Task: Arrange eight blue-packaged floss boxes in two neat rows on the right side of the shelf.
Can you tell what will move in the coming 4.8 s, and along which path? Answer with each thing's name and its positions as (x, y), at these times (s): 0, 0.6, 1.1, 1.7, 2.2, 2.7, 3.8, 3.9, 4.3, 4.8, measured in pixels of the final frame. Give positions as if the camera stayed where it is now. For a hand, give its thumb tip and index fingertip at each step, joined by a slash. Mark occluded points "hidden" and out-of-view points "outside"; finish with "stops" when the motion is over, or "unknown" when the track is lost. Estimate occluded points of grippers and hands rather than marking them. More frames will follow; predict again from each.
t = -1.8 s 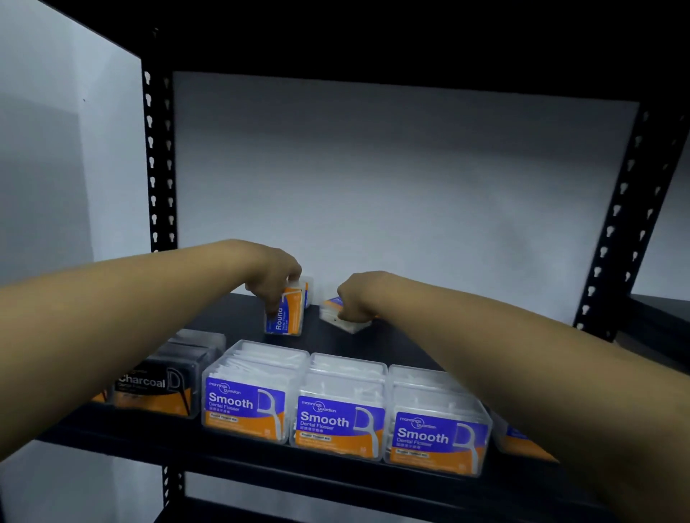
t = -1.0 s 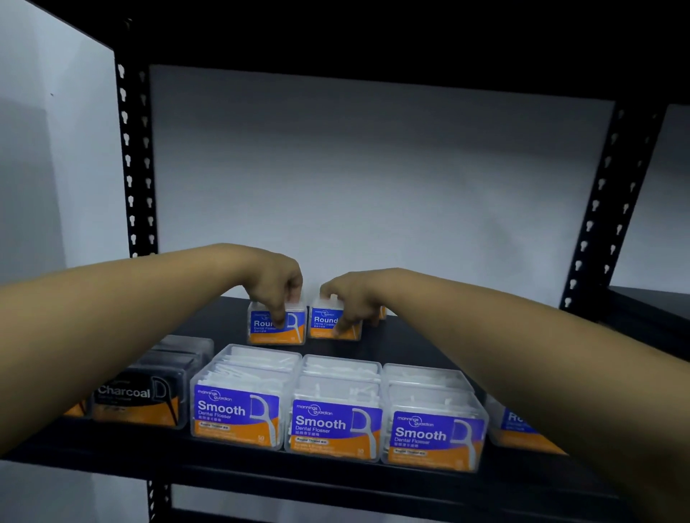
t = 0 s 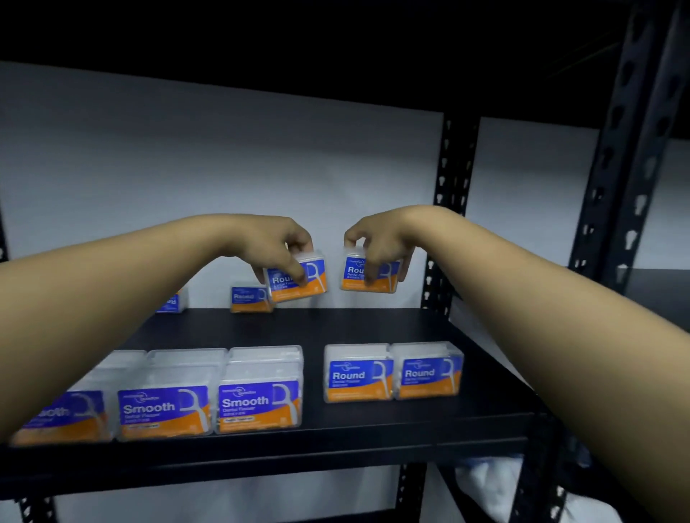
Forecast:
blue Round floss box: (296, 277) (362, 322) (352, 341) stops
blue Round floss box: (370, 272) (467, 315) (487, 359) (487, 366) stops
left hand: (302, 279)/(306, 266) (371, 327)/(375, 309) (390, 319)/(387, 300) (446, 387)/(430, 341) (413, 385)/(404, 354) (402, 361)/(405, 330) (347, 342)/(351, 323) (340, 322)/(344, 306) (234, 286)/(229, 280) (155, 292)/(167, 269)
right hand: (369, 283)/(355, 263) (469, 325)/(444, 298) (495, 366)/(464, 339) (493, 376)/(461, 347) (496, 376)/(460, 348) (462, 376)/(435, 341) (381, 347)/(383, 337) (374, 322)/(380, 319) (324, 291)/(322, 274) (236, 298)/(233, 274)

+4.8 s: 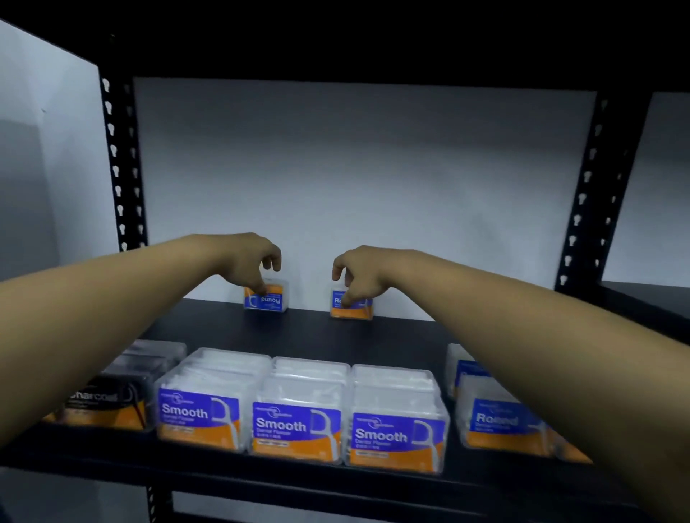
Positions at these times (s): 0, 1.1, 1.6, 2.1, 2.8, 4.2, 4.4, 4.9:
blue Round floss box: (265, 297) (258, 300) (280, 301) (272, 303) (385, 273) (629, 375) (625, 387) (686, 423)
blue Round floss box: (351, 304) (349, 312) (344, 317) (347, 310) (464, 277) (662, 372) (662, 379) (653, 381)
left hand: (267, 292)/(276, 269) (263, 301)/(283, 283) (279, 300)/(287, 286) (288, 313)/(291, 294) (400, 280)/(409, 261) (594, 374)/(579, 352) (587, 381)/(572, 368) (582, 347)/(548, 338)
right hand: (341, 304)/(336, 277) (337, 314)/(336, 291) (333, 329)/(335, 312) (335, 323)/(338, 308) (447, 287)/(431, 266) (648, 386)/(614, 363) (650, 394)/(612, 379) (597, 345)/(582, 337)

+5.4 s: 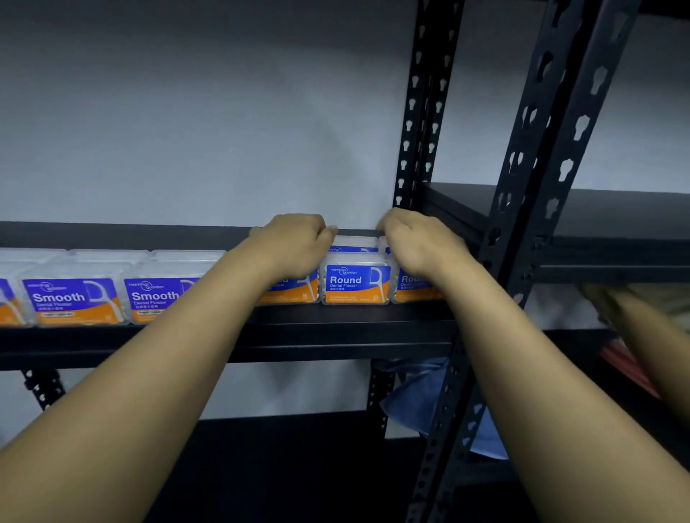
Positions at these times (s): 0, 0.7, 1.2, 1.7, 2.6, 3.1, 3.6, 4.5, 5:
blue Round floss box: (414, 284) (405, 294) (408, 304) stops
blue Round floss box: (291, 288) (295, 292) (292, 300) (293, 306) (294, 308) (285, 301) (278, 295) stops
blue Round floss box: (356, 280) (356, 280) (356, 280) (356, 280) (356, 280) (356, 280) (355, 296) stops
left hand: (335, 226)/(322, 242) (338, 228)/(316, 255) (337, 237)/(323, 255) (338, 238)/(321, 260) (335, 240)/(324, 257) (325, 225)/(323, 245) (321, 311)/(312, 263) (335, 305)/(327, 263) (335, 306)/(329, 263)
right hand: (394, 216)/(381, 237) (368, 233)/(370, 246) (369, 237)/(370, 253) (371, 239)/(369, 255) (376, 241)/(372, 257) (366, 238)/(375, 262) (354, 243)/(363, 257) (383, 225)/(393, 265) (377, 240)/(380, 262)

